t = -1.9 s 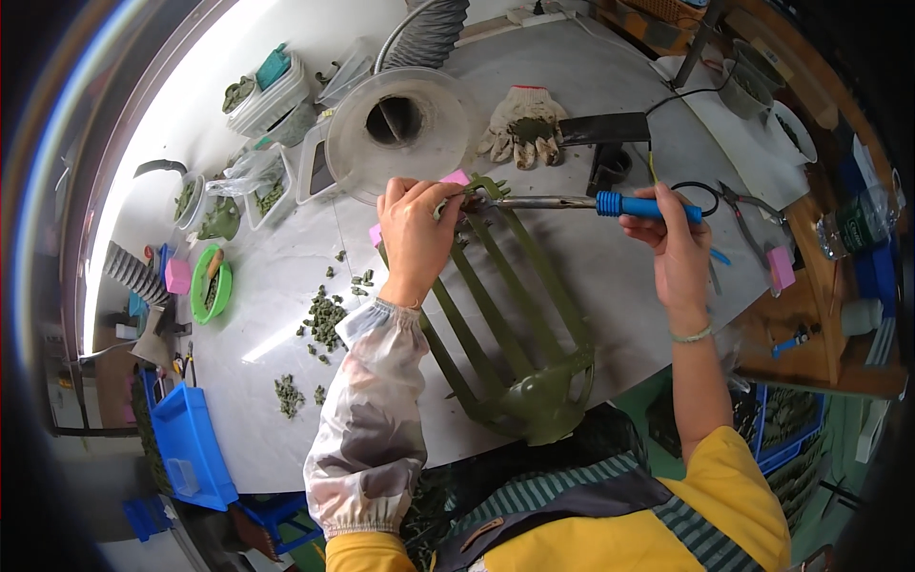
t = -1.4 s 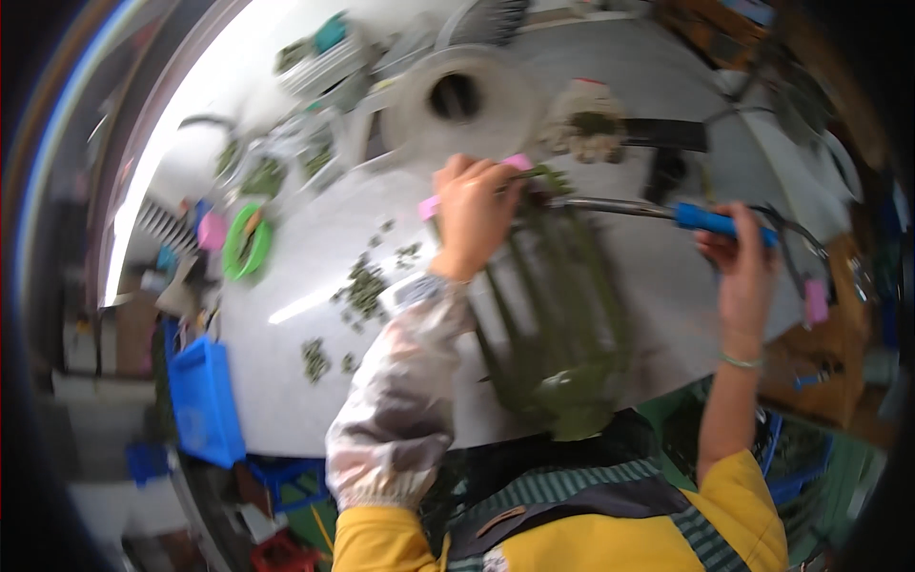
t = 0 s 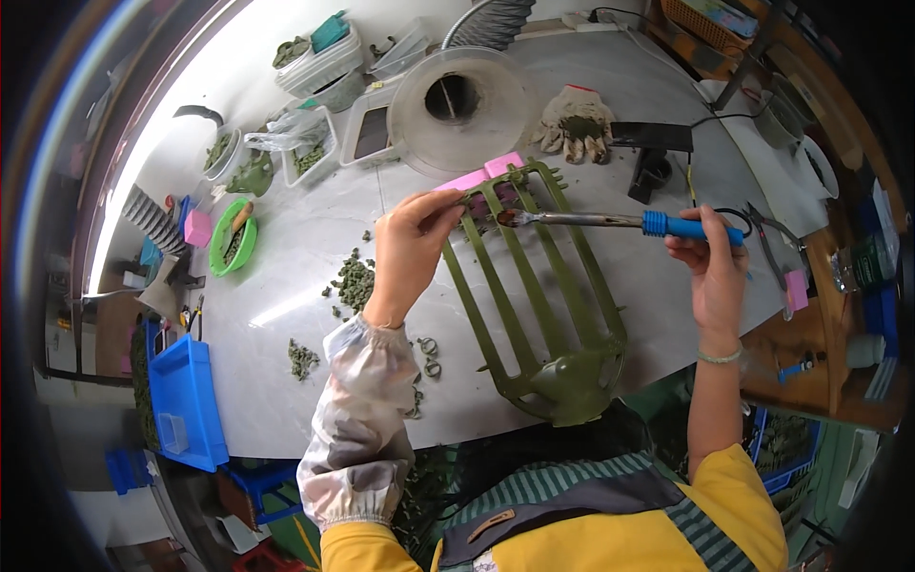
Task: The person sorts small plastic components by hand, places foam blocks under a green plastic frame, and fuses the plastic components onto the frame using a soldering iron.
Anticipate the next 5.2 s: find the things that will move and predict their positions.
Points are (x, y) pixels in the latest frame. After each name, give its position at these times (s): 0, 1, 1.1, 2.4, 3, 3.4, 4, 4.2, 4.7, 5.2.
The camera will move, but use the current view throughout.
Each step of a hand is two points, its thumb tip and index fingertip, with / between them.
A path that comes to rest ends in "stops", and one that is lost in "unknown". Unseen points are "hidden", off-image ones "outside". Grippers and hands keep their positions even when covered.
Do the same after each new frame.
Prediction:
blue-handled soldering iron: (629, 222) (638, 226) (634, 234) (611, 244) (588, 226) (590, 226) (610, 247) (605, 247) (635, 238) (641, 212)
small green plastic component: hidden hidden hidden (362, 275) (464, 212) (458, 211) hidden hidden hidden hidden
small green plastic component: hidden hidden hidden hidden hidden hidden (309, 350) (303, 345) (383, 270) (521, 191)
left hand: (453, 212)/(456, 197) (455, 200)/(454, 182) (338, 251)/(338, 245) (355, 281)/(361, 272) (461, 214)/(460, 201) (455, 215)/(455, 201) (312, 353)/(306, 346) (307, 349)/(301, 342) (379, 280)/(378, 267) (519, 191)/(518, 179)
right hand: (711, 213)/(688, 214) (722, 215)/(703, 214) (720, 217)/(702, 217) (704, 225)/(681, 228) (665, 211)/(644, 216) (669, 208)/(646, 215) (699, 225)/(678, 226) (697, 224)/(675, 226) (725, 226)/(703, 231) (715, 208)/(695, 209)

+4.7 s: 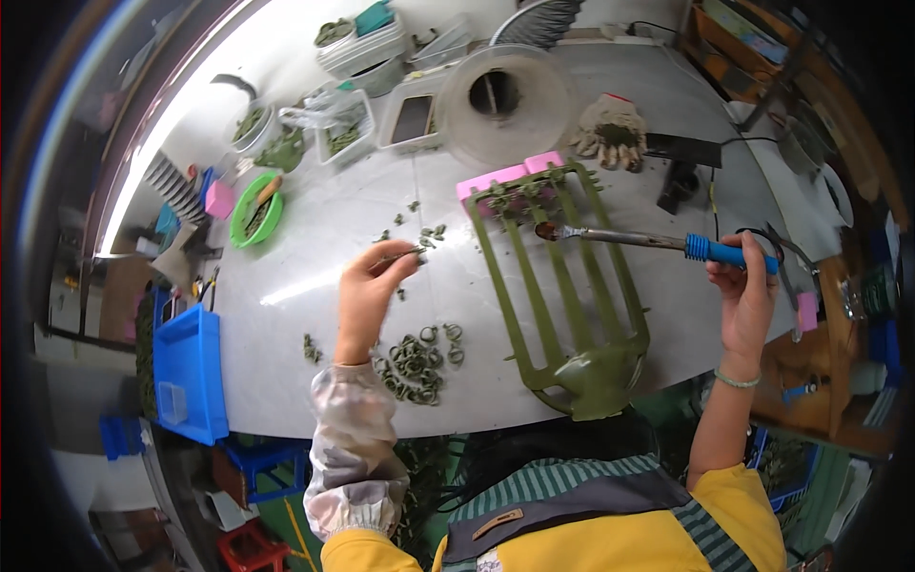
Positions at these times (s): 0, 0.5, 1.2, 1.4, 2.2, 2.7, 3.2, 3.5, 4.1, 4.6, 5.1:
blue-handled soldering iron: (666, 243) (673, 219) (694, 241) (679, 245) (676, 247) (669, 238) (657, 226) (656, 226) (666, 253) (650, 254) (630, 237)
small green plastic component: (417, 252) (561, 188) hidden hidden hidden hidden hidden hidden hidden hidden hidden
small green plastic component: hidden hidden hidden hidden (426, 241) (518, 200) (538, 200) (537, 199) hidden hidden hidden
small green plastic component: hidden hidden hidden hidden hidden hidden hidden hidden hidden (405, 273) (508, 212)
left hand: (412, 260)/(412, 249) (558, 187)/(559, 176) (486, 187)/(483, 173) (338, 296)/(343, 285) (415, 252)/(418, 236) (507, 206)/(514, 195) (533, 202)/(535, 191) (531, 201)/(533, 190) (355, 328)/(346, 324) (402, 279)/(403, 272) (500, 217)/(503, 202)
right hand: (751, 239)/(729, 242) (742, 222)/(722, 222) (768, 239)/(752, 239) (759, 237)/(741, 240) (754, 241)/(734, 244) (743, 233)/(723, 235) (726, 224)/(704, 225) (726, 220)/(705, 223) (749, 240)/(729, 242) (733, 242)/(713, 244) (708, 227)/(686, 231)

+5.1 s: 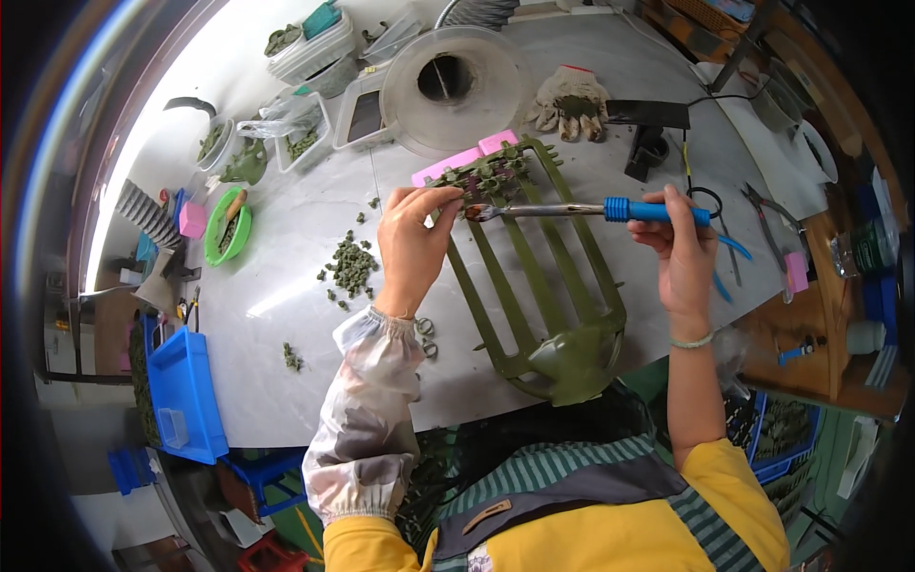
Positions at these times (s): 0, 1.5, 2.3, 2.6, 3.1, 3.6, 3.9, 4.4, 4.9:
blue-handled soldering iron: (592, 210) (613, 233) (653, 204) (646, 196) (671, 213) (652, 227) (647, 230) (637, 224) (625, 209)
small green plastic component: hidden (292, 323) (516, 178) (529, 176) hidden hidden hidden hidden hidden
small green plastic component: hidden hidden hidden hidden hidden hidden (326, 345) (426, 245) (499, 196)
left hand: (455, 205)/(456, 189) (296, 325)/(294, 312) (511, 185)/(510, 173) (522, 180)/(523, 167) (524, 175)/(522, 157) (335, 344)/(345, 322) (334, 351)/(330, 333) (416, 255)/(424, 237) (496, 200)/(496, 189)
right hand: (675, 192)/(652, 198) (706, 208)/(683, 211) (731, 200)/(711, 204) (718, 190)/(697, 195) (751, 207)/(732, 209) (738, 209)/(717, 212) (738, 213)/(716, 216) (725, 211)/(703, 214) (702, 197)/(680, 202)

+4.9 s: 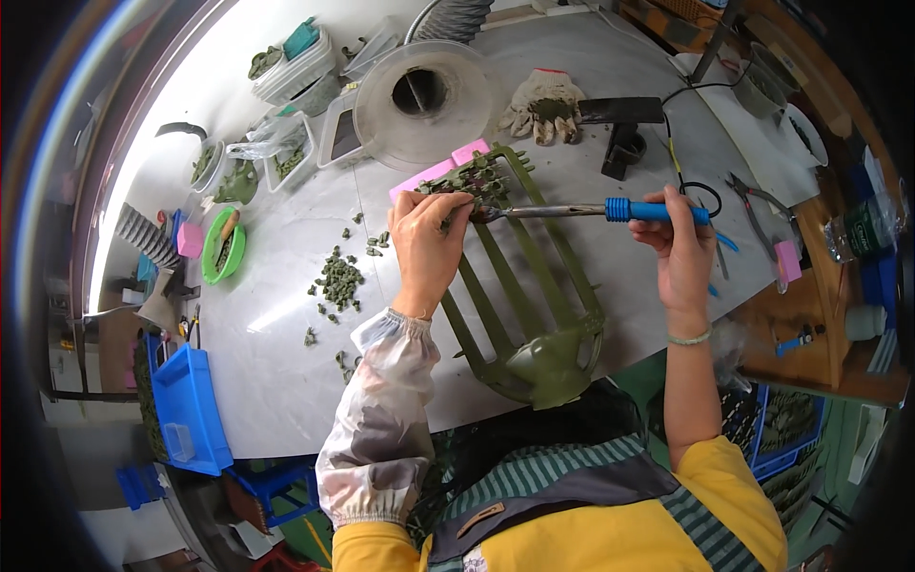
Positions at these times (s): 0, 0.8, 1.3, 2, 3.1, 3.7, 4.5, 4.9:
blue-handled soldering iron: (595, 210) (608, 235) (616, 234) (631, 209) (638, 240) (637, 249) (634, 252) (628, 253)
small green plastic component: (310, 337) (310, 337) (303, 327) (503, 194) hidden hidden hidden hidden
left hand: (468, 210)/(467, 199) (301, 313)/(292, 326) (310, 327)/(310, 320) (499, 201)/(499, 189) (357, 372)/(350, 354) (380, 322)/(372, 306) (352, 260)/(355, 252) (342, 276)/(343, 267)
right hand: (673, 192)/(652, 198) (701, 204)/(678, 211) (709, 209)/(686, 216) (709, 198)/(689, 201) (725, 214)/(703, 221) (730, 225)/(707, 233) stops

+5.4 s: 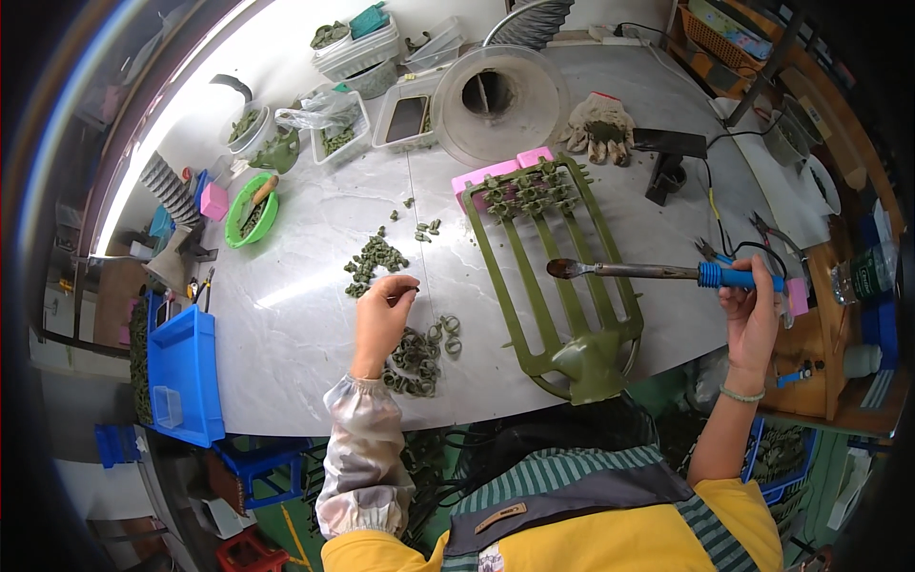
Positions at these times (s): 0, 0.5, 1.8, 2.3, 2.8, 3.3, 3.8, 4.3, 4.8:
blue-handled soldering iron: (678, 273) (677, 272) (682, 273) (684, 274) (692, 274) (696, 269) (691, 269) (683, 268) (674, 269)
left hand: (412, 293)/(415, 281) (417, 299)/(413, 280) (407, 299)/(404, 278) (511, 395)/(515, 372) (544, 379)/(551, 371) (551, 378)/(556, 368) (439, 334)/(443, 327) (405, 308)/(400, 301) (416, 322)/(412, 318)

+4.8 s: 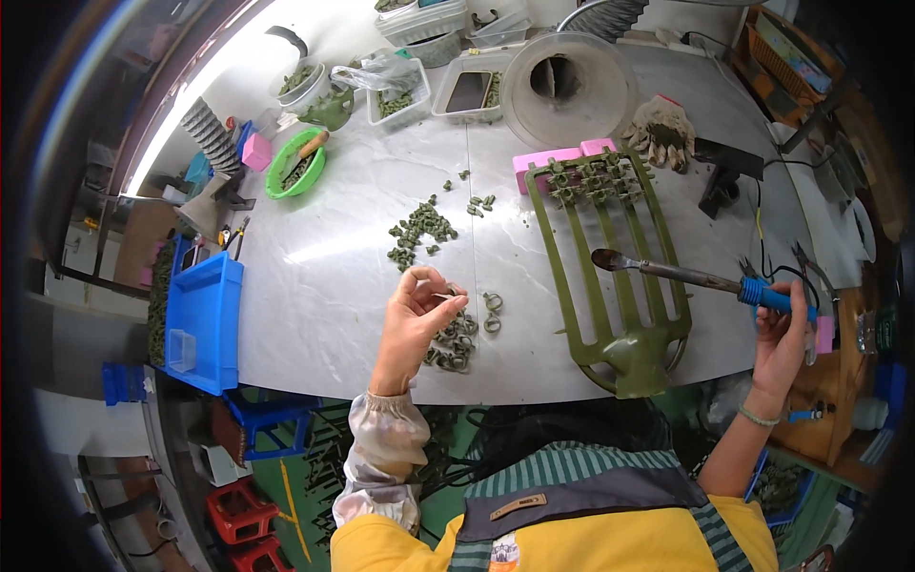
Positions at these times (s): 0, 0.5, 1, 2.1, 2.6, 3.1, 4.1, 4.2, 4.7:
green plastic ring: (448, 293) (444, 269) (443, 276) (451, 277) (439, 282) (439, 283) (448, 287) (450, 289) (443, 297)
left hand: (459, 296)/(455, 291) (433, 266)/(436, 264) (430, 271)/(435, 266) (459, 287)/(455, 263) (446, 282)/(417, 245) (444, 286)/(445, 267) (453, 290)/(456, 280) (455, 292)/(456, 280) (453, 299)/(449, 280)

